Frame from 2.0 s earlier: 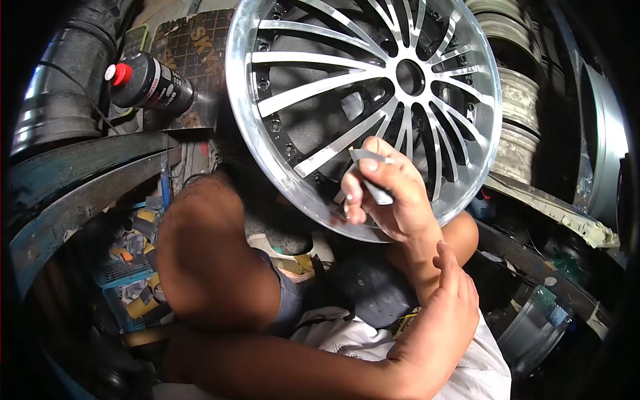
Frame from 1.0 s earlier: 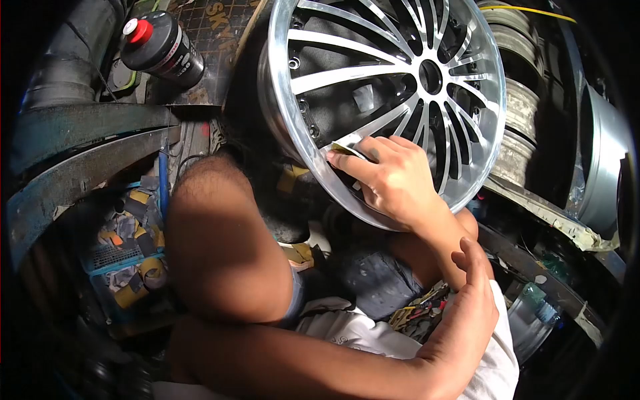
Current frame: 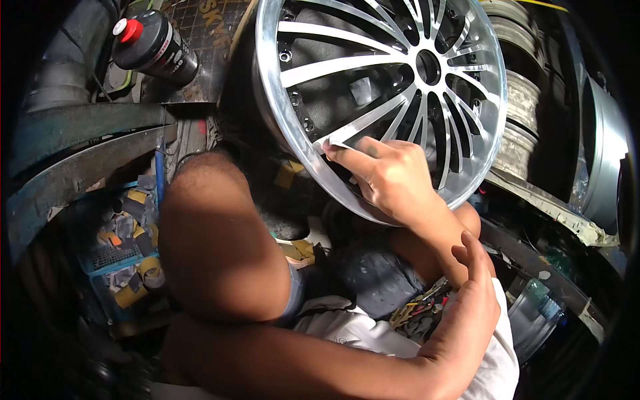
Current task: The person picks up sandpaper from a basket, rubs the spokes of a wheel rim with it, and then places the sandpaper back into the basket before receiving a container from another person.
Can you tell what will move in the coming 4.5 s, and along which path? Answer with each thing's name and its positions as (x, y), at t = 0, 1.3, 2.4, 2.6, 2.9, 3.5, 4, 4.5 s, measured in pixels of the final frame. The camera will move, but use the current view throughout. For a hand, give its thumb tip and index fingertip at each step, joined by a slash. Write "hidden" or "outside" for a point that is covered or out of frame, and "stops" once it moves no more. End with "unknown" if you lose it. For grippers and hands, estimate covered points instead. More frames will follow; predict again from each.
grey sandpaper piece with yellow backing: (338, 147) (341, 147) (344, 150) (344, 153) (343, 151) (349, 142) (342, 153) (356, 139)
right hand: (357, 173)/(338, 156) (353, 172)/(335, 152) (361, 180)/(342, 156) (361, 183)/(346, 164) (356, 178)/(344, 159) (363, 170)/(346, 147) (363, 177)/(349, 162) (370, 167)/(357, 149)

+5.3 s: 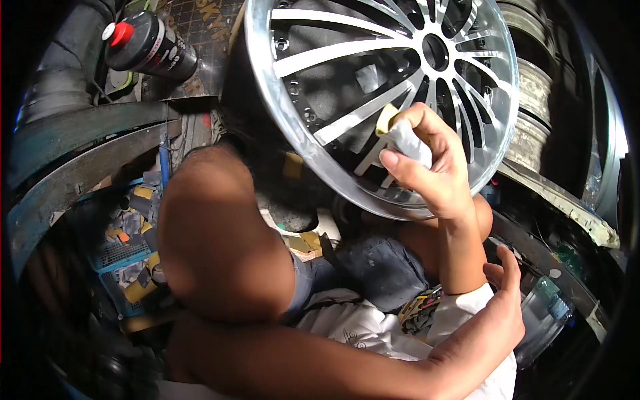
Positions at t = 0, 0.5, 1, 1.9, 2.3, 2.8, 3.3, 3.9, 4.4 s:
grey sandpaper piece with yellow backing: (403, 136) (409, 131) (363, 130) (365, 135) (366, 130) (377, 128) (377, 120) (421, 115) (409, 140)
right hand: (385, 154)/(388, 136) (405, 153)/(385, 141) (378, 164)/(365, 131) (385, 163)/(359, 131) (379, 160)/(351, 127) (390, 158)/(361, 124) (391, 161)/(363, 122) (420, 124)/(402, 114) (390, 149)/(403, 141)

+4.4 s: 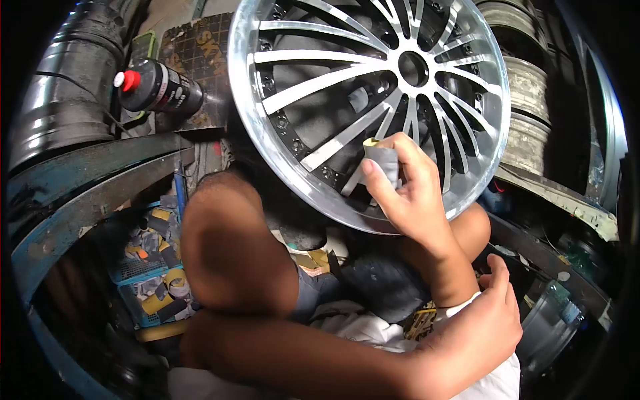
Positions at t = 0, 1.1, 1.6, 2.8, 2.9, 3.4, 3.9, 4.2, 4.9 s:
grey sandpaper piece with yellow backing: (382, 160) (343, 149) (342, 147) (332, 154) (332, 155) (333, 155) (334, 149) (333, 158) (363, 154)
left hand: (305, 290)/(303, 284) (320, 251)/(305, 245) (360, 237)/(345, 225) (395, 255)/(381, 238) (402, 256)/(390, 240) (426, 272)/(416, 252) (443, 286)/(436, 264) (446, 294)/(439, 272) (474, 315)/(474, 293)
right hand: (364, 171)/(377, 162) (353, 170)/(338, 150) (359, 173)/(336, 153) (351, 176)/(330, 157) (353, 179)/(334, 160) (351, 172)/(337, 155) (350, 174)/(334, 154) (354, 178)/(335, 155) (347, 190)/(350, 156)

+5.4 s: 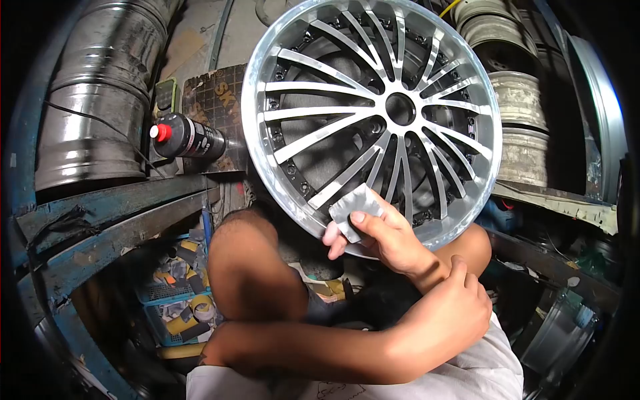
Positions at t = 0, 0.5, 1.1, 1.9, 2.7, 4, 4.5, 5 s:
grey sandpaper piece with yellow backing: (355, 210) (348, 200) (351, 214) (342, 189) (340, 194) (343, 196) (339, 202) (329, 203)
left hand: (466, 314)/(469, 291) (464, 323)/(461, 305) (461, 337)/(462, 318) (463, 341)/(470, 324) (459, 359)/(460, 339) (458, 355)/(462, 329) (459, 353)/(461, 328) (463, 348)/(465, 325)
right hand: (354, 213)/(337, 209) (349, 213)/(351, 202) (362, 213)/(351, 209) (351, 204)/(331, 189) (359, 205)/(332, 188) (359, 213)/(335, 196) (350, 220)/(327, 201) (345, 226)/(324, 205)

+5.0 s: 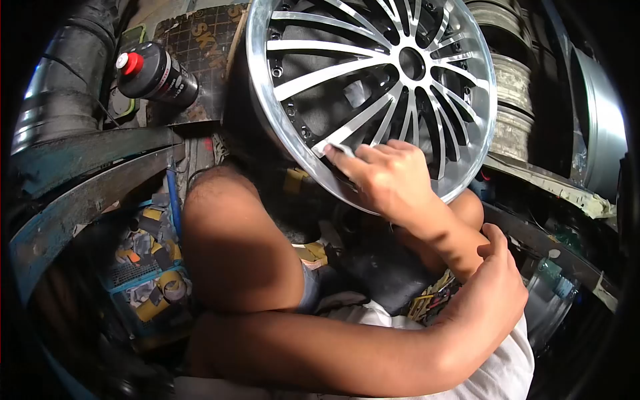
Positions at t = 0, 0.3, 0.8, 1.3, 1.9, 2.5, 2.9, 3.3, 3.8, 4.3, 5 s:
grey sandpaper piece with yellow backing: (341, 150) (342, 148) (345, 155) (342, 149) (363, 150) (442, 94) (310, 205) (207, 295) (226, 261) (126, 310) hidden
left hand: (487, 307)/(486, 284) (485, 301)/(483, 279) (487, 297)/(483, 275) (486, 295)/(484, 271) (474, 292)/(472, 275) (473, 267)/(473, 260) (514, 240)/(537, 215) (194, 308)/(190, 294) (217, 263)/(221, 258) (128, 303)/(122, 302) (139, 250)/(130, 244)
right hand: (358, 178)/(335, 153) (361, 172)/(334, 148) (360, 174)/(336, 151) (360, 176)/(338, 154) (375, 169)/(356, 143) (441, 106)/(447, 87) (438, 166)/(431, 135) (341, 337)/(331, 345) (318, 316)/(288, 306) (317, 318)/(288, 302) (320, 317)/(290, 300)

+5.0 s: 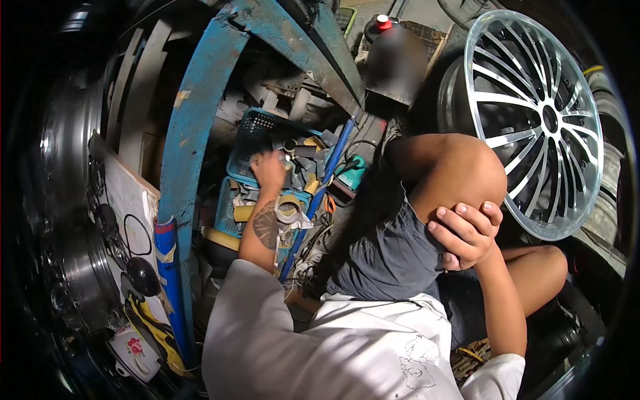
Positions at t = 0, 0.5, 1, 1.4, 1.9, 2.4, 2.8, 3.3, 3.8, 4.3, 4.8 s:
left hand: (282, 163)/(277, 153) (265, 162)/(260, 149) (297, 170)/(293, 159) (263, 150)/(260, 157) (305, 157)/(296, 161) (297, 165)/(297, 165) (295, 165)/(298, 172) (276, 157)/(276, 170) (337, 158)/(328, 134) (265, 153)/(260, 156) (266, 157)/(263, 157)

